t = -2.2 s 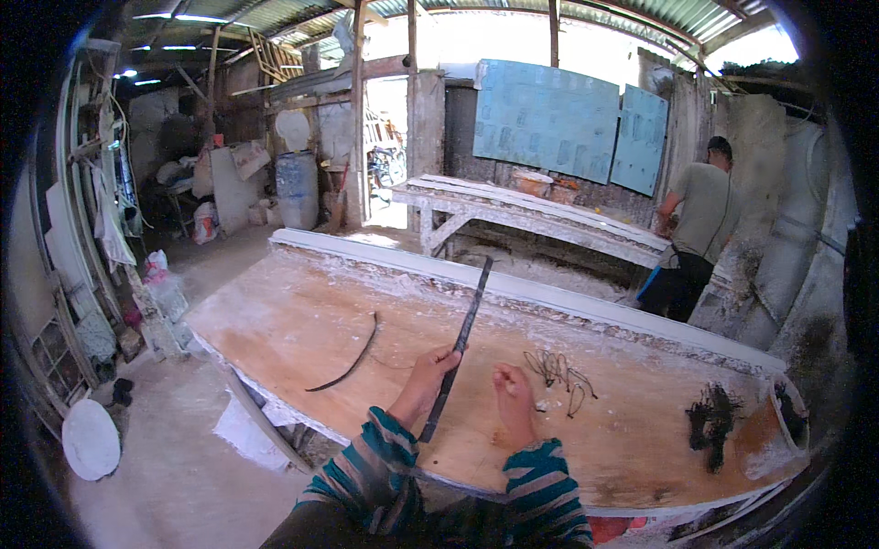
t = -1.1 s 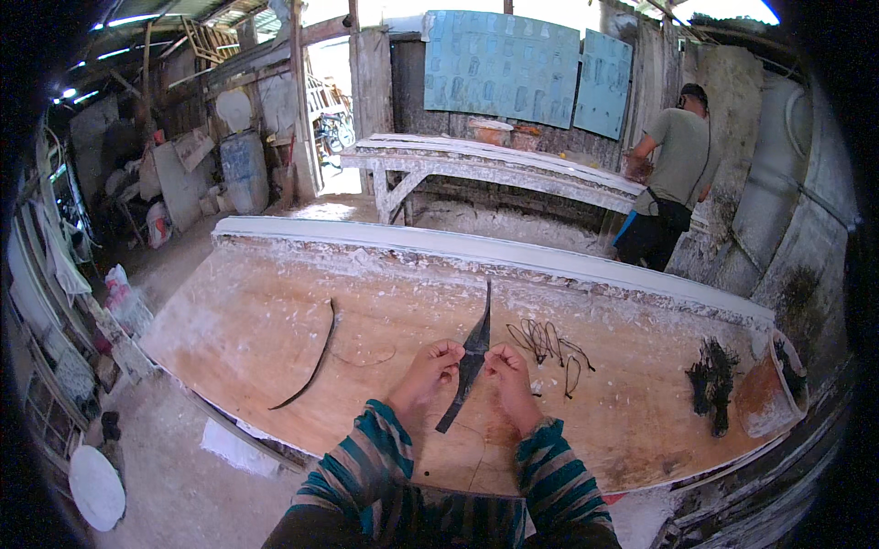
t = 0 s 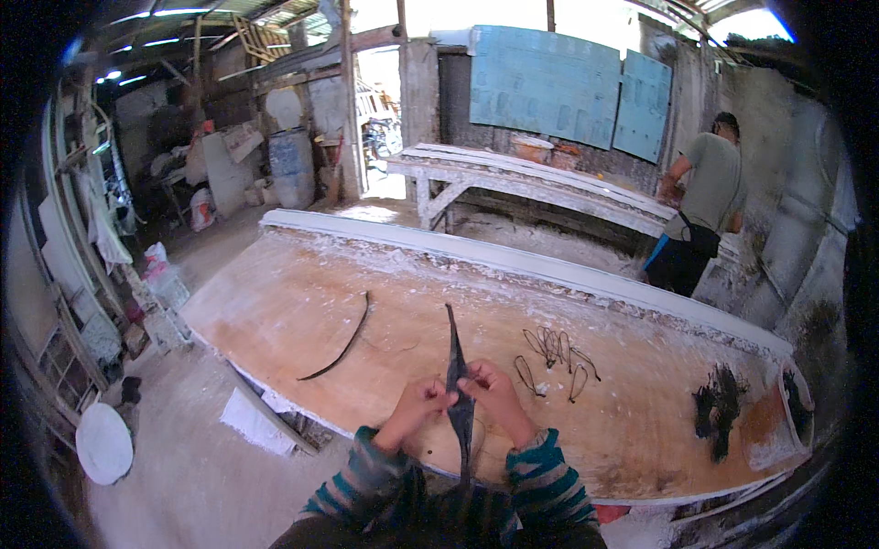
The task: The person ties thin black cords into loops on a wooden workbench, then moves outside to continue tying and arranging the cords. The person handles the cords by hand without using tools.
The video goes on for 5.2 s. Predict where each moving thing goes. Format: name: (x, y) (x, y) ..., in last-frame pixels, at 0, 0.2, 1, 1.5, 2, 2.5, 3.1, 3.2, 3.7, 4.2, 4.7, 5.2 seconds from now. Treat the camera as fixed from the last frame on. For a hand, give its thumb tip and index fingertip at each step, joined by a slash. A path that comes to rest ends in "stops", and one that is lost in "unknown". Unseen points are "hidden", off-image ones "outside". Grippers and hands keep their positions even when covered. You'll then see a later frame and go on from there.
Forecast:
wide black plastic strip: (459, 391) (414, 440) (234, 422) (120, 415) (105, 374) (96, 312) (107, 276) (114, 265) (160, 219) (203, 193) (256, 165) (293, 148)
left hand: (453, 396)/(442, 402) (410, 463)/(401, 469) (226, 427)/(226, 429) (114, 418)/(114, 420) (98, 373)/(99, 378) (94, 315)/(93, 318) (106, 275)/(106, 277) (113, 265)/(113, 267) (158, 220)/(157, 222) (200, 187)/(198, 190) (249, 154)/(250, 156) (289, 150)/(290, 151)
right hand: (459, 380)/(462, 384) (420, 443)/(429, 448) (233, 431)/(247, 430) (121, 415)/(128, 419) (106, 372)/(109, 375) (100, 305)/(101, 304) (109, 276)/(111, 277) (115, 262)/(117, 264) (164, 215)/(163, 217) (200, 201)/(203, 204) (252, 170)/(254, 173) (292, 149)/(292, 153)

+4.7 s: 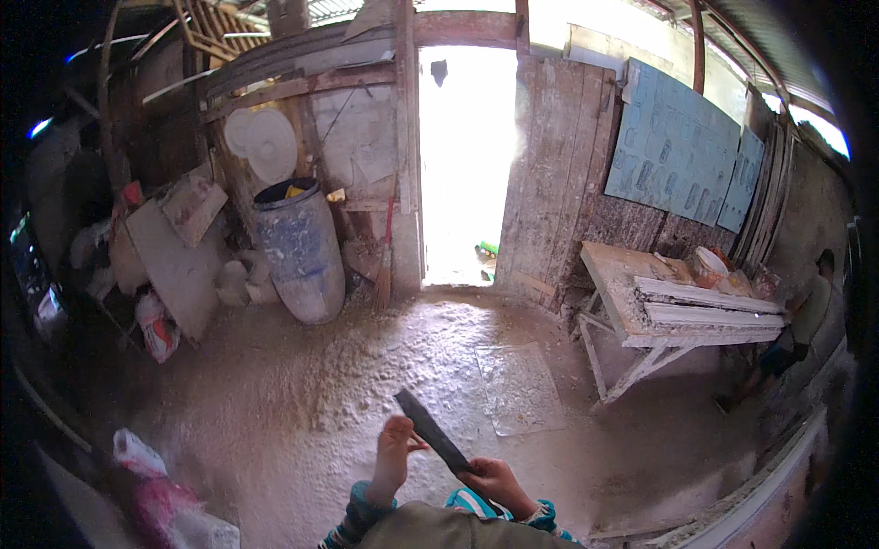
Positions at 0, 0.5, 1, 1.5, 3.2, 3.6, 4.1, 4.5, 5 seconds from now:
wide black plastic strip: (437, 438) (447, 312) (452, 246) (458, 203) (452, 157) (437, 151) (448, 146) (458, 142) (478, 135)
left hand: (409, 422)/(411, 426) (448, 326)/(448, 327) (449, 250)/(449, 250) (457, 208)/(457, 208) (450, 157)/(450, 158) (440, 152)/(439, 153) (452, 148)/(449, 148) (461, 144)/(460, 144) (477, 136)/(478, 136)
right hand: (461, 476)/(461, 474) (458, 325)/(455, 332) (457, 245)/(458, 252) (462, 210)/(460, 213) (457, 158)/(456, 161) (444, 150)/(444, 153) (453, 146)/(453, 148) (462, 143)/(463, 144) (478, 136)/(479, 137)

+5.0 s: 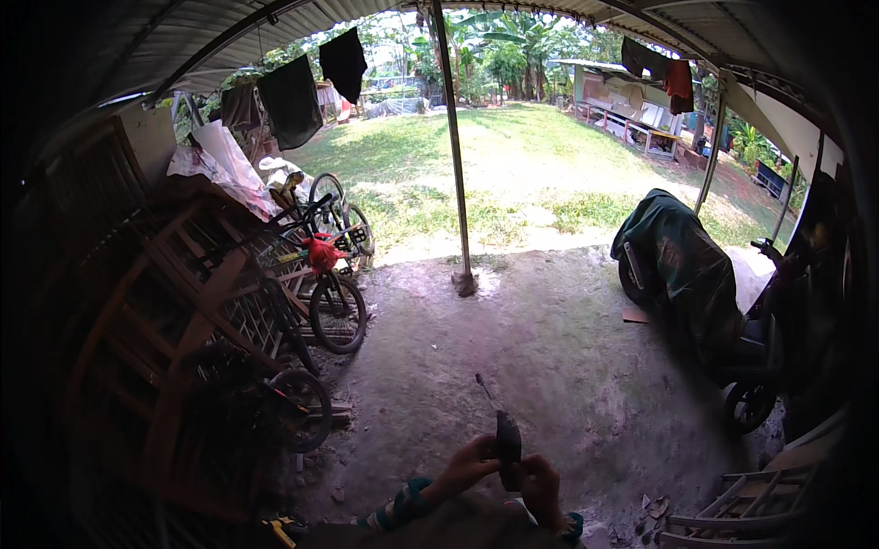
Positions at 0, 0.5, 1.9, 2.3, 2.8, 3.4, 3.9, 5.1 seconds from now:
wide black plastic strip: (508, 439) (551, 345) (611, 242) (610, 230) (624, 231) stops
left hand: (503, 464)/(506, 445) (551, 354)/(552, 347) (607, 239)/(609, 243) (616, 231)/(612, 230) (630, 233)/(625, 233) stops
right hand: (513, 469)/(516, 467) (563, 355)/(564, 354) (617, 246)/(616, 248) (618, 233)/(615, 236) (631, 233)/(629, 235) stops

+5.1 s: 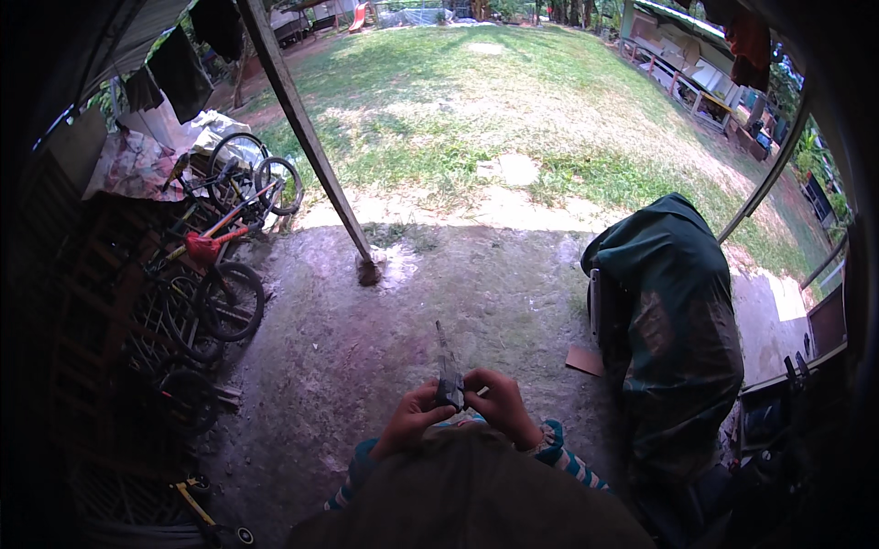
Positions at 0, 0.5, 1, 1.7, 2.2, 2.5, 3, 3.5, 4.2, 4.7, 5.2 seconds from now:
wide black plastic strip: (450, 384) (298, 369) (361, 365) (440, 380) (448, 381) (449, 383) (454, 384) (456, 387) (455, 394) (419, 400) (239, 370)
thin black cord: hidden (529, 369) (508, 370) (520, 347) (475, 375) (475, 374) (474, 375) (476, 376) (477, 380) (486, 366) (547, 363)
thin black cord: hidden hidden hidden hidden hidden hidden hidden hidden hidden (463, 381) (501, 377)
left hand: (448, 409)/(455, 398) (284, 380)/(290, 370) (364, 373)/(365, 363) (447, 394)/(448, 380) (454, 401)/(452, 383) (452, 400)/(453, 394) (455, 399)/(459, 386) (458, 401)/(466, 390) (453, 407)/(462, 401) (408, 407)/(412, 398) (223, 403)/(221, 392)
right hand: (468, 393)/(466, 382) (550, 370)/(547, 368) (527, 370)/(518, 371) (519, 366)/(508, 371) (461, 396)/(457, 390) (462, 395)/(462, 389) (459, 399)/(465, 391) (466, 400)/(465, 390) (468, 404)/(463, 406) (487, 386)/(491, 382) (544, 370)/(542, 376)

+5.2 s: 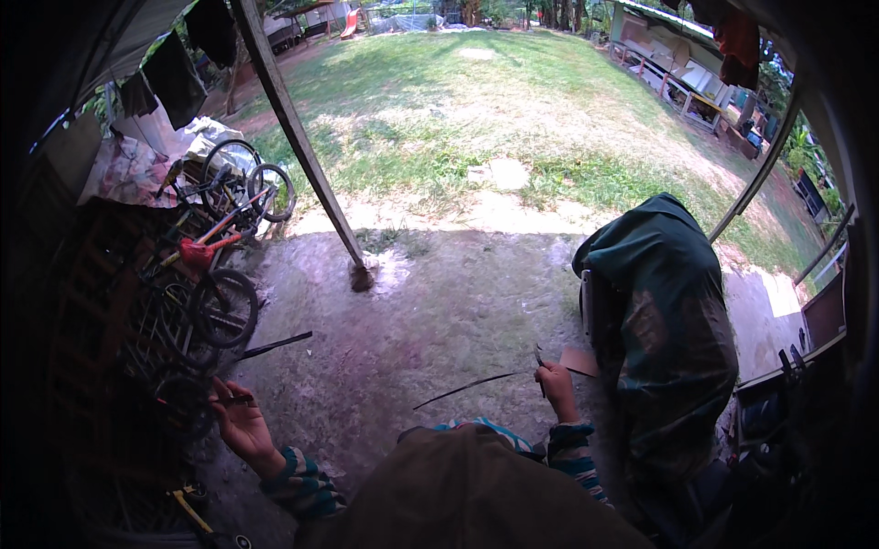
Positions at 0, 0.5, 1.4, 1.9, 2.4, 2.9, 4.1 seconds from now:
wide black plastic strip: (233, 371) (375, 368) (443, 387) (438, 363) (436, 367) (444, 378) (421, 390)
thin black cord: (540, 362) (515, 371) (492, 360) hidden hidden hidden hidden
thin black cord: (494, 377) (497, 384) (476, 384) hidden hidden hidden hidden
left hand: (218, 404)/(216, 393) (370, 383)/(374, 379) (435, 398)/(445, 398) (427, 375)/(436, 370) (435, 372)/(438, 368) (445, 385)/(446, 379) (413, 400)/(415, 394)
right hand: (537, 369)/(535, 375) (518, 381)/(512, 389) (491, 382)/(491, 393) (449, 411)/(450, 417) (461, 386)/(454, 373) (454, 388)/(453, 385) (493, 375)/(499, 373)

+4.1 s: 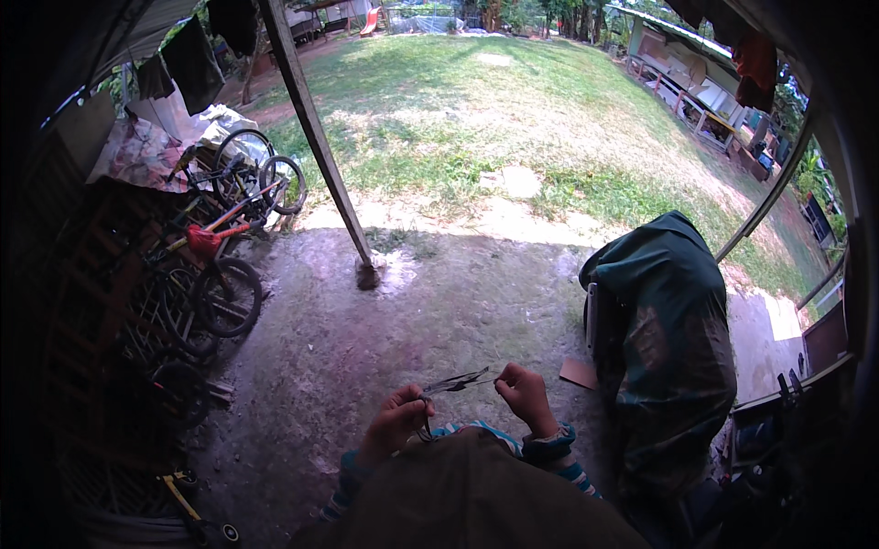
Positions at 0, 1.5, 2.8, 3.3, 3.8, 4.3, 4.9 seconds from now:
wide black plastic strip: (426, 394) (352, 392) (397, 374) (389, 383) (355, 362) (393, 370) (369, 381)
thin black cord: (474, 382) (517, 364) hidden hidden (436, 392) (444, 373) (454, 376)
left hand: (417, 403)/(420, 397) (352, 392)/(339, 377) (406, 378)/(393, 353) (375, 368)/(374, 347) (374, 372)/(378, 355) (423, 391)/(425, 386) (389, 398)/(398, 394)
right hand: (497, 382)/(504, 381) (548, 367)/(551, 367) (415, 388)/(415, 378) (431, 422)/(436, 419) (452, 393)/(442, 389) (469, 369)/(464, 359) (521, 347)/(515, 342)

